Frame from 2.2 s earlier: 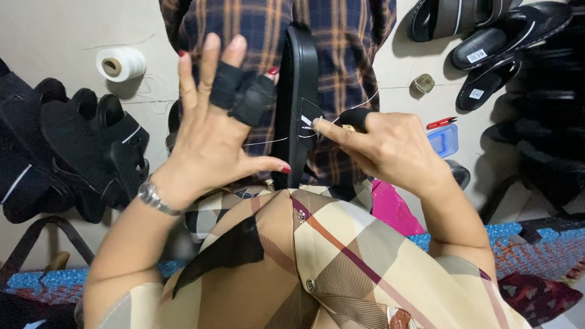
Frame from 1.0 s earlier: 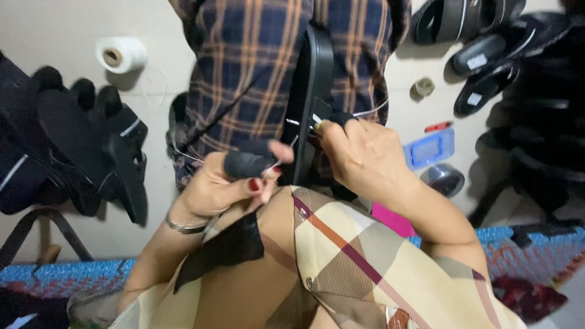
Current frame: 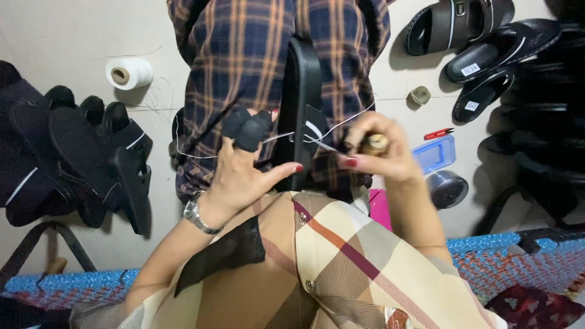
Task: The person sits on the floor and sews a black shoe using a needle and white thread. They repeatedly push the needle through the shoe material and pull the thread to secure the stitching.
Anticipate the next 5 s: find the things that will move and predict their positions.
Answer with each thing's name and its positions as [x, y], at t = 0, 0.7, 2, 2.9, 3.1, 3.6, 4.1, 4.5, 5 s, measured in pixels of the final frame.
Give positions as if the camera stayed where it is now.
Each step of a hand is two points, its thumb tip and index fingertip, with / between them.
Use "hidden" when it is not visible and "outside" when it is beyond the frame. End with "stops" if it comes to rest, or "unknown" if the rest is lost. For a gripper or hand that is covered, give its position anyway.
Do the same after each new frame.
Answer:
black sandal with white-striped strap: [302, 114] [298, 111] [298, 111] [303, 106] [308, 108] [315, 114] [303, 116] [307, 109] [301, 112]
wooden-handled sewing awl: [366, 146] outside [349, 128] [320, 112] [322, 117] [348, 139] [356, 135] [353, 140] [574, 129]
length of white thread: [297, 135] [307, 131] [289, 130] [290, 126] [295, 138] [302, 138] [296, 129] [309, 121] [301, 123]
left hand: [302, 164]/[272, 123] [127, 115]/[104, 128] [236, 122]/[192, 44] [306, 160]/[286, 78] [271, 175]/[275, 162] [309, 156]/[287, 131] [301, 159]/[273, 99] [299, 151]/[281, 110] [152, 113]/[117, 92]
right hand: [345, 164]/[350, 143] [579, 100]/outside [348, 138]/[324, 121] [320, 126]/[324, 115] [326, 134]/[330, 124] [351, 150]/[329, 133] [324, 149]/[339, 129] [365, 139]/[349, 117] [547, 113]/[573, 106]

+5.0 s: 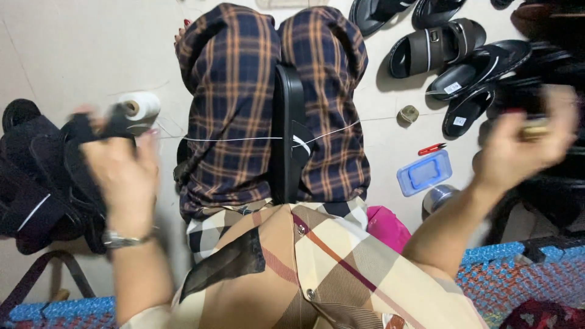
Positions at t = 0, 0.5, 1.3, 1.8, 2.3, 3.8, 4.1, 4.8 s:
wooden-handled sewing awl: [534, 131] [353, 129] [332, 135] [323, 142] [314, 130] [323, 150] [497, 123] [360, 102]
left hand: [160, 139]/[130, 123] [273, 177]/[279, 164] [242, 147]/[208, 82] [296, 177]/[288, 89] [265, 160]/[249, 141] [279, 160]/[266, 130] [163, 137]/[172, 136] [273, 156]/[263, 135]
right hand: [508, 119]/[528, 111] [327, 145]/[325, 145] [328, 148]/[306, 131] [345, 146]/[304, 127] [312, 142]/[325, 135] [337, 140]/[332, 143] [497, 102]/[491, 113] [331, 117]/[324, 120]

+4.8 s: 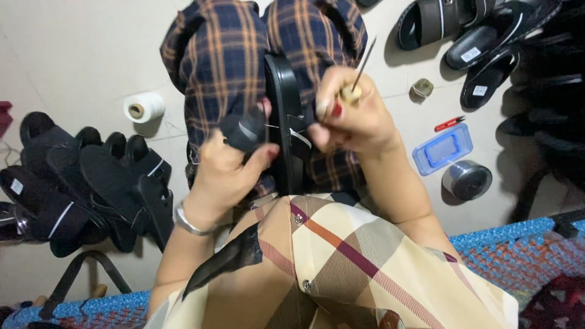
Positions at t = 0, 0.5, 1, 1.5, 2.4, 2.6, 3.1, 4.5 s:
wooden-handled sewing awl: [352, 91] [394, 68] [346, 109] [332, 119] [303, 120] [302, 118] [391, 124] [470, 96]
length of white thread: [280, 127] [286, 133] [285, 130] [274, 131] [271, 134] [275, 131] [286, 122] [291, 125]
left hand: [267, 153]/[255, 131] [223, 194]/[228, 203] [227, 193]/[223, 212] [276, 163]/[250, 70] [265, 147]/[268, 133] [286, 150]/[272, 140] [259, 149]/[220, 113] [187, 124]/[159, 117]
right hand: [320, 111]/[315, 114] [369, 67]/[380, 34] [321, 119]/[324, 109] [331, 131]/[302, 113] [308, 132]/[312, 123] [312, 130]/[306, 117] [354, 131]/[362, 99] [442, 91]/[435, 55]

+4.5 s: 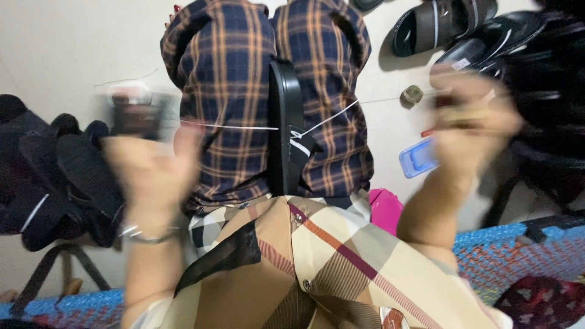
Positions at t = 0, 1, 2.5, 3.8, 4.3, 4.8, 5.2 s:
black sandal with white-striped strap: [288, 128] [288, 128] [289, 129] [288, 135] [288, 135] [288, 135] [277, 97]
wooden-handled sewing awl: [466, 115] [360, 86] [302, 126] [570, 86] [360, 122] [344, 103] [286, 101]
length of white thread: [292, 133] [288, 134] [279, 133] [289, 131] [292, 128] [282, 136] [233, 152]
left hand: [183, 125]/[154, 117] [150, 132]/[130, 157] [292, 159]/[274, 144] [132, 127]/[105, 137] [277, 199]/[286, 185] [268, 189]/[245, 206] [285, 169]/[263, 166]
right hand: [439, 109]/[435, 74] [368, 100]/[350, 76] [315, 132]/[303, 124] [545, 51]/[521, 70] [330, 134]/[329, 133] [316, 95]/[321, 103] [258, 91]/[266, 47]

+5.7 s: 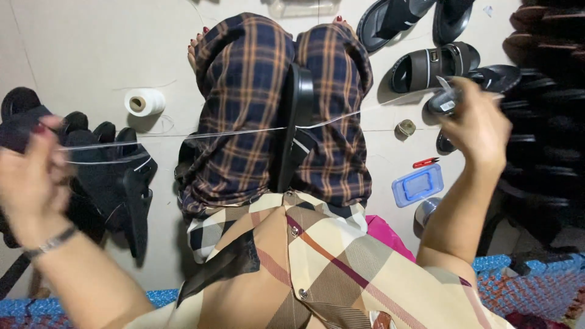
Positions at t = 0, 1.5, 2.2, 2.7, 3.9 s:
black sandal with white-striped strap: [296, 126] [300, 122] [309, 121] [297, 123] [308, 121]
wooden-handled sewing awl: [454, 99] [314, 118] [344, 136] [353, 135] [384, 128]
length of white thread: [291, 128] [283, 123] [298, 129] [295, 128] [305, 126]
left hand: [59, 148]/[62, 146] [273, 131]/[257, 100] [307, 143]/[269, 132] [303, 152]/[267, 104] [291, 189]/[304, 170]
right hand: [431, 115]/[439, 90] [318, 125]/[316, 111] [365, 151]/[337, 134] [326, 142]/[336, 127] [351, 143]/[347, 142]

